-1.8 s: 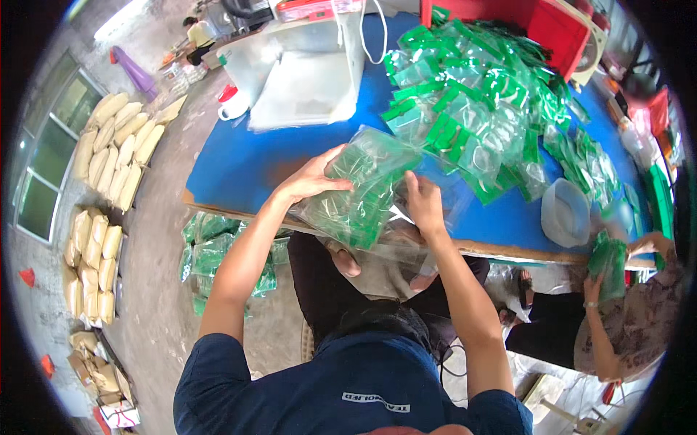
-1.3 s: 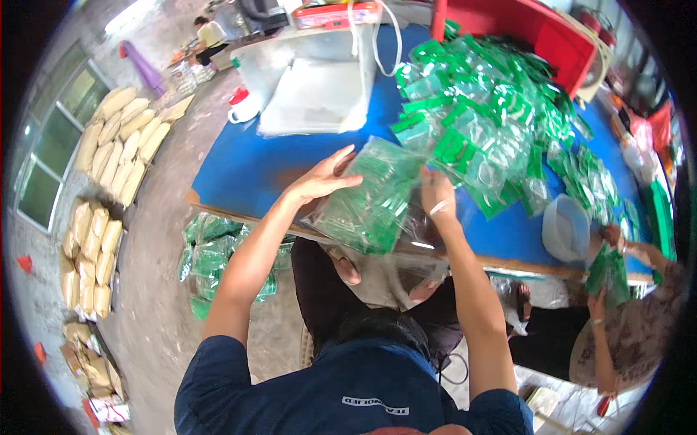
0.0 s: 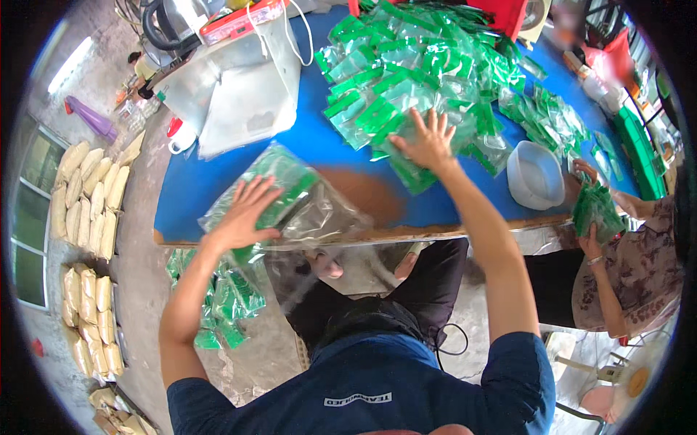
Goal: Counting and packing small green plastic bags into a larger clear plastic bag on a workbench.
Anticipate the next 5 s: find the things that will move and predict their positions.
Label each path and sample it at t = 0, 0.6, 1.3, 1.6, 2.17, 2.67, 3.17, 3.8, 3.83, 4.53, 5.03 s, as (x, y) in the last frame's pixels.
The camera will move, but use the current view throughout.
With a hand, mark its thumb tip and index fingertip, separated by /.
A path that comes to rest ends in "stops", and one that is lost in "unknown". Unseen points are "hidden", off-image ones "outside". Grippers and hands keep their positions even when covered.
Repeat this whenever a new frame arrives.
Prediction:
large clear plastic bag with green bags inside: (281, 204) (228, 194) stops
stack of small green plastic bags: (414, 161) (346, 198) (332, 228) (320, 236) (328, 238) (281, 244) (341, 222) (318, 243) (316, 244) (322, 242) (311, 240)
left hand: (277, 235)/(280, 188) (330, 248)/(341, 250) (327, 256)/(338, 240) (323, 255)/(326, 243) (327, 254)/(332, 240) (290, 262)/(288, 243) (357, 248)/(354, 233) (324, 258)/(325, 242) (323, 259)/(323, 242) (326, 261)/(330, 246) (317, 260)/(317, 244)
right hand: (392, 141)/(414, 108) (345, 249)/(357, 202) (367, 225)/(366, 225) (362, 183)/(371, 153) (349, 199)/(359, 199) (373, 214)/(367, 208) (384, 209)/(366, 208) (387, 163)/(384, 157) (397, 153)/(390, 155) (363, 245)/(355, 225) (329, 187)/(328, 165)

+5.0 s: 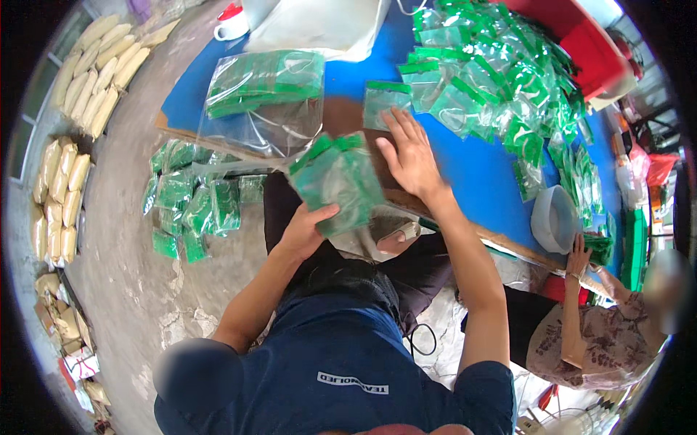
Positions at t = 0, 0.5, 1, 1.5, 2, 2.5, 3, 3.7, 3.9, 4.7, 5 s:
stack of small green plastic bags: (337, 183) (333, 190) (334, 186) (336, 197) (336, 189) (348, 191) (345, 193) (340, 191) (329, 194) (334, 194) (336, 193)
small clear bag with green header: (387, 105) (418, 131) (365, 158) hidden hidden hidden hidden hidden hidden hidden hidden
small green plastic bag: hidden hidden hidden (428, 139) (411, 153) (373, 175) hidden hidden hidden hidden hidden
left hand: (335, 206)/(339, 189) (336, 206)/(340, 187) (336, 207)/(342, 193) (334, 216)/(340, 199) (334, 207)/(339, 186) (341, 214)/(350, 197) (343, 213)/(354, 202) (333, 211)/(342, 193) (319, 217)/(335, 198) stops
right hand: (384, 139)/(391, 117) (404, 169)/(415, 148) (378, 198)/(370, 183) (440, 134)/(441, 113) (380, 221)/(379, 189) (397, 177)/(394, 173) (394, 191)/(392, 176) (412, 123)/(414, 107) (395, 149)/(408, 120) (395, 191)/(409, 137) (388, 229)/(374, 191)

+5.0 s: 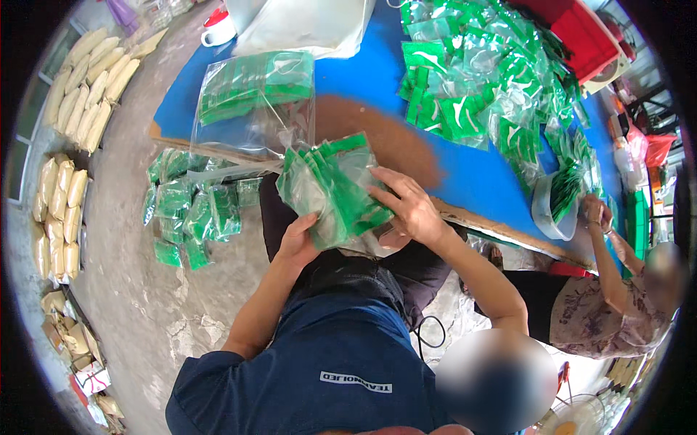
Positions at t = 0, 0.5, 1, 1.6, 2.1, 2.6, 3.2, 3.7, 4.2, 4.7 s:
stack of small green plastic bags: (332, 191) (333, 186) (359, 204) (330, 194) (329, 197) (339, 188) (331, 196) (313, 195) (341, 183) (345, 205)
small green plastic bag: hidden hidden hidden hidden (404, 123) (404, 123) (404, 123) (380, 168) (369, 165) hidden
left hand: (313, 213)/(331, 196) (317, 215)/(340, 197) (325, 233)/(345, 210) (309, 213)/(327, 204) (323, 218)/(339, 198) (330, 206)/(343, 193) (330, 215)/(339, 198) (299, 229)/(328, 203) (326, 214)/(350, 194) (322, 232)/(339, 209)
right hand: (386, 224)/(369, 187) (445, 200)/(428, 195) (427, 169)/(416, 166) (452, 234)/(444, 234) (424, 142)/(436, 127) (428, 158)/(432, 144) (384, 189)/(375, 168) (408, 183)/(408, 175) (406, 185)/(400, 187) (449, 155)/(455, 146)

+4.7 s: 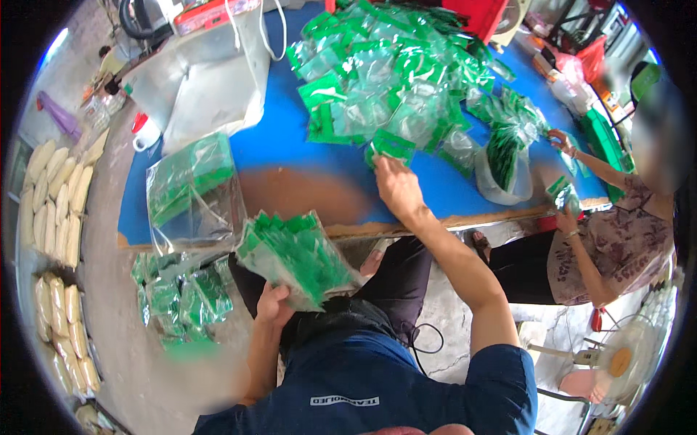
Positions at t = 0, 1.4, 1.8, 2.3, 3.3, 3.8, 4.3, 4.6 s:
stack of small green plastic bags: (296, 258) (303, 259) (305, 242) (286, 249) (276, 247) (276, 255) (275, 251) (280, 249)
small green plastic bag: (321, 92) (321, 92) (321, 92) (321, 92) (332, 99) (329, 222) hidden hidden
left hand: (284, 289)/(294, 262) (291, 293)/(299, 266) (305, 266)/(307, 247) (285, 280)/(291, 254) (277, 275)/(281, 253) (266, 279)/(273, 261) (257, 280)/(266, 260) (261, 284)/(272, 261)
right hand: (376, 174)/(378, 163) (386, 179)/(405, 165) (343, 195)/(337, 199) (318, 215)/(328, 221) (328, 106)/(347, 95) (351, 222)/(336, 217) (400, 260)/(397, 260) (351, 145)/(351, 129)

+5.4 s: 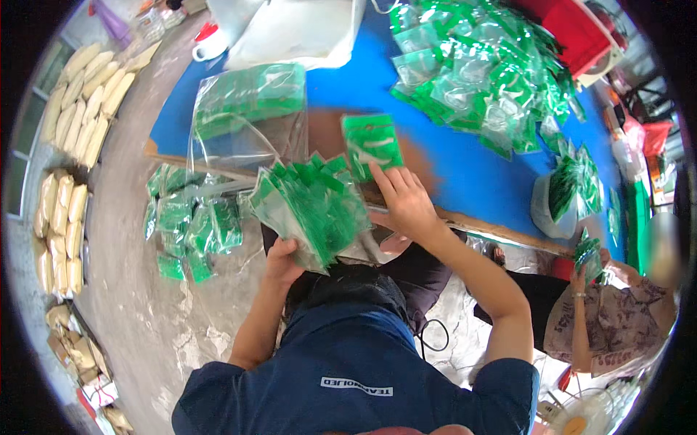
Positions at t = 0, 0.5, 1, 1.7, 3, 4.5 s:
stack of small green plastic bags: (310, 209) (318, 189) (380, 131) (379, 133) (385, 124) (389, 127)
small green plastic bag: (371, 145) (350, 173) hidden hidden hidden hidden
left hand: (292, 243)/(306, 216) (298, 220)/(316, 196) (372, 165)/(352, 105) (329, 105)/(349, 101) (335, 96)/(362, 92) (328, 129)/(364, 108)
right hand: (373, 203)/(375, 167) (384, 191)/(388, 178) (382, 165)/(422, 117) (383, 165)/(416, 119) (377, 166)/(414, 114) (378, 166)/(406, 113)

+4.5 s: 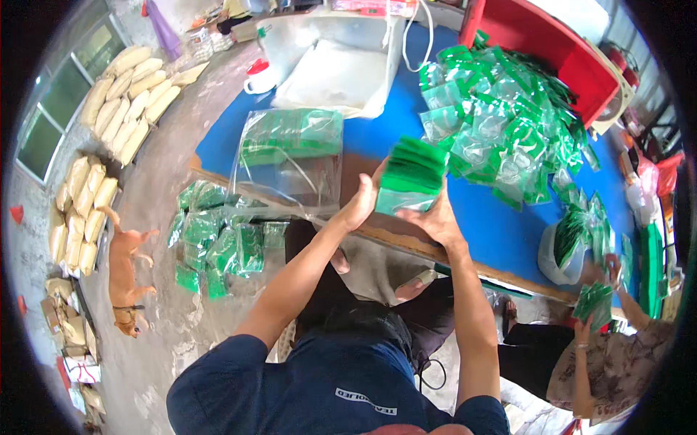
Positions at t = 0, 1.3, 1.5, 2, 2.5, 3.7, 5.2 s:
large clear plastic bag with green bags inside: (290, 154) (290, 154) (290, 154) (290, 154) (290, 154) (301, 153) (361, 173)
stack of small green plastic bags: (412, 177) (412, 213) (418, 191) (420, 202) (408, 222) (336, 195) (365, 181)
left hand: (359, 174)/(392, 158) (348, 200)/(377, 158) (412, 210)/(399, 152) (412, 202)/(401, 175) (392, 196)/(402, 168) (309, 163)/(307, 157) (327, 140)/(339, 131)
right hand: (399, 212)/(428, 166) (424, 229)/(429, 200) (419, 220)/(464, 173) (416, 226)/(453, 184) (419, 227)/(432, 201) (345, 189)/(348, 181) (382, 163)/(411, 152)

